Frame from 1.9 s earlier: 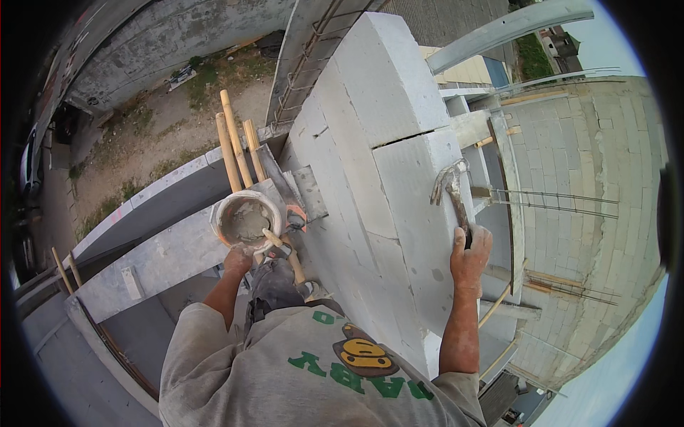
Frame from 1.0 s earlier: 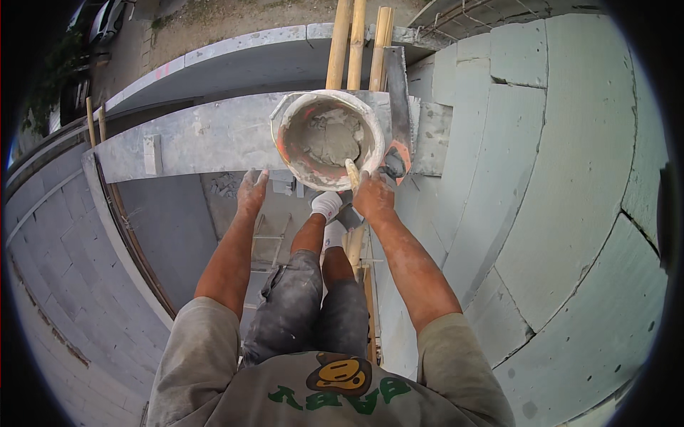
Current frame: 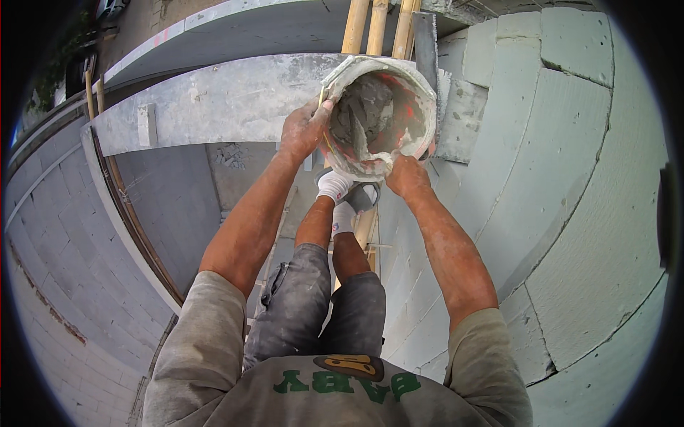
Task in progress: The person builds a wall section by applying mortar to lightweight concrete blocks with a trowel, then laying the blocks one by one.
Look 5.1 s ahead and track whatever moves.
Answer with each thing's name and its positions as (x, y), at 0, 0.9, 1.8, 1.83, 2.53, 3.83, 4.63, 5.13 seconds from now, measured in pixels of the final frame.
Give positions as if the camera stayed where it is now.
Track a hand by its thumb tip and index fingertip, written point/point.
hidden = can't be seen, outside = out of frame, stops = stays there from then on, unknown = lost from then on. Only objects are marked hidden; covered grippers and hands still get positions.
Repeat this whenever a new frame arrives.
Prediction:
mortar bucket: (376, 117) (344, 119) stops
wooden-handled trowel: (372, 152) (418, 206) hidden hidden hidden hidden hidden hidden
left hand: (330, 106)/(328, 102) (266, 114)/(245, 113) unknown
right hand: (389, 173)/(398, 163) (404, 265)/(408, 247) unknown

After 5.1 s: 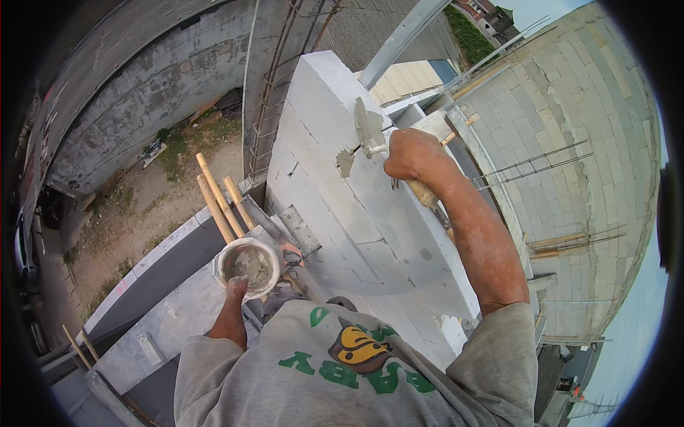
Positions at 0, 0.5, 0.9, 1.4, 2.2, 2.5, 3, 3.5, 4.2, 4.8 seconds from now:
wooden-handled trowel: (376, 144) (395, 150) (373, 144) (395, 145) (344, 175) (351, 202) (332, 224) (322, 171) (306, 163) (329, 156)
left hand: (246, 277)/(248, 280) (251, 275)/(251, 275) (257, 273)/(256, 274) (249, 268)/(250, 268) (258, 277)/(259, 276) (245, 276)/(246, 277) (238, 294)/(238, 299) (206, 330)/(204, 333) (218, 318)/(214, 320) (216, 309)/(214, 311)
right hand: (401, 163)/(404, 158) (416, 165)/(425, 160) (382, 181)/(382, 177) (421, 165)/(423, 160) (374, 202)/(384, 195) (355, 243)/(349, 238) (333, 254)/(328, 256) (311, 197)/(309, 202) (296, 178)/(298, 179) (308, 158)/(305, 162)

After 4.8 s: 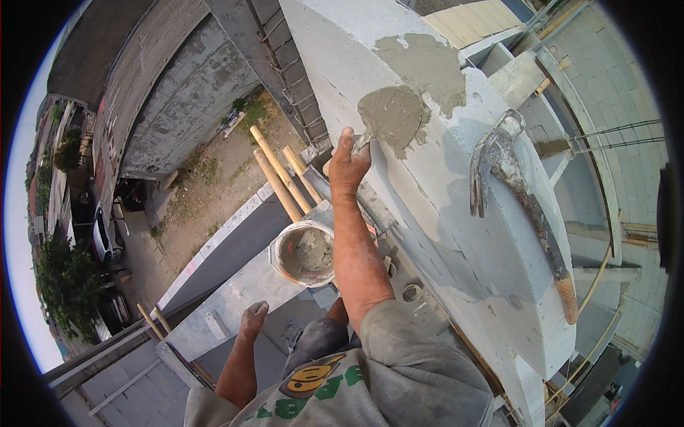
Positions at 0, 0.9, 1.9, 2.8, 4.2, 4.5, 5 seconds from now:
wooden-handled trowel: (383, 123) (350, 144) (355, 146) (389, 190) (445, 355) (461, 354) (471, 372)
left hand: (264, 307)/(264, 306) (275, 305)/(274, 305) (277, 301)/(277, 301) (285, 291)/(284, 291) (383, 333)/(375, 325) (351, 334)/(343, 330) (306, 303)/(301, 306)
right hand: (348, 131)/(351, 135) (342, 176)/(347, 179) (341, 184)/(344, 189) (373, 225)/(388, 228) (437, 376)/(440, 378) (456, 373)/(459, 371) (474, 395)/(478, 394)

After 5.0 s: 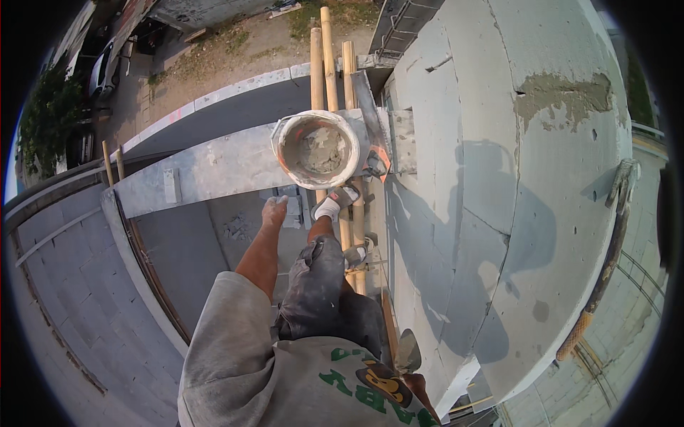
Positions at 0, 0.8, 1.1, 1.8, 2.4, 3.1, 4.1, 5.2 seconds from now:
mortar bucket: (316, 148) (334, 140) (334, 153) (370, 303) (404, 376) (404, 401) (396, 390) (386, 386)
wooden-handled trowel: (407, 355) (408, 331) (400, 311) (416, 371) (419, 346) (386, 389) (478, 376) (459, 397)
left hand: (288, 199)/(280, 201) (314, 165)/(310, 166) (310, 164)/(309, 168) (327, 297)/(325, 288) (372, 364)/(381, 353) (378, 390)/(387, 381) (363, 381)/(367, 376) (353, 377)/(356, 374)
right hand: (400, 379)/(403, 380) (395, 356)/(405, 361) (391, 339)/(398, 341) (402, 392)/(411, 385) (411, 364)/(419, 358) (380, 403)/(384, 394) (460, 392)/(466, 387) (434, 406)/(442, 405)

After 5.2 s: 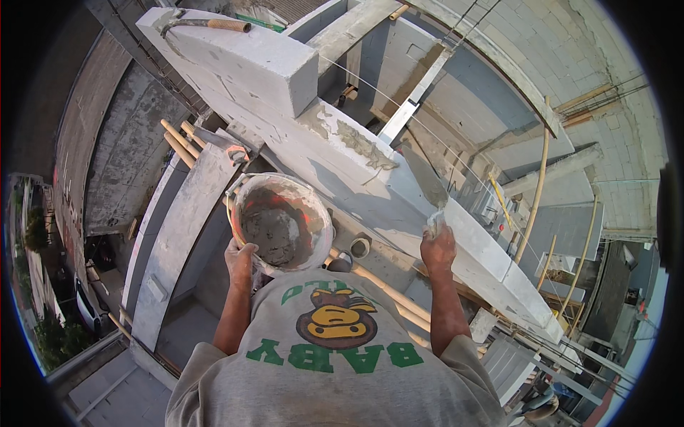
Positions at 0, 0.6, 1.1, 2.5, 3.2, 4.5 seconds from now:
mortar bucket: (280, 225) (277, 206) (272, 206) (305, 222) (270, 201) (268, 203)
wooden-handled trowel: (431, 190) (365, 181) (407, 218) (478, 289) (341, 180) (417, 236)
left hand: (253, 246)/(251, 241) (246, 222)/(247, 214) (243, 216)/(242, 211) (270, 234)/(270, 225) (239, 212)/(240, 208) (238, 212)/(235, 210)
right hand: (425, 230)/(436, 221) (358, 201)/(370, 209) (397, 230)/(403, 238) (473, 302)/(465, 309) (333, 201)/(336, 206) (417, 265)/(405, 260)

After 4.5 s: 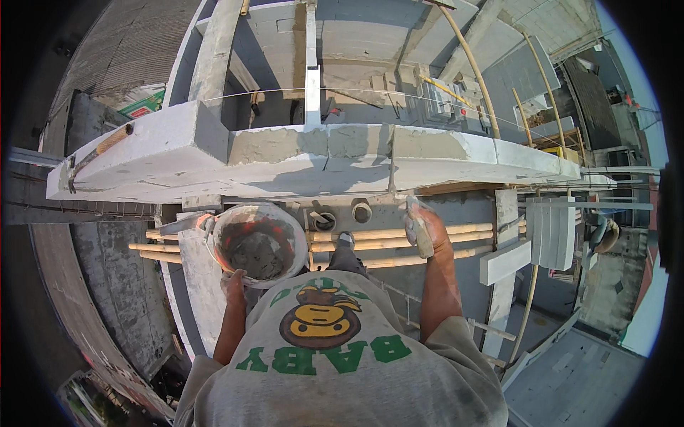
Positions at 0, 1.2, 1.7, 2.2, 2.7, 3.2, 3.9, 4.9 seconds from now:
mortar bucket: (259, 244) (266, 238) (254, 240) (239, 242) (235, 241) (244, 237) (265, 237) (261, 244)
wooden-handled trowel: (398, 181) (414, 166) (328, 167) (270, 172) (295, 192) (380, 165) (409, 193) (444, 163)
left hand: (242, 271)/(238, 271) (249, 266)/(244, 269) (238, 266)/(236, 267) (228, 269)/(226, 269) (224, 266)/(222, 267) (229, 263)/(225, 263) (247, 263)/(245, 265) (247, 271)/(246, 273)
right hand: (415, 206)/(402, 208) (422, 185)/(419, 192) (335, 191)/(341, 194) (279, 193)/(292, 191) (311, 222)/(316, 222) (374, 195)/(384, 195) (402, 226)/(407, 227) (440, 189)/(442, 191)

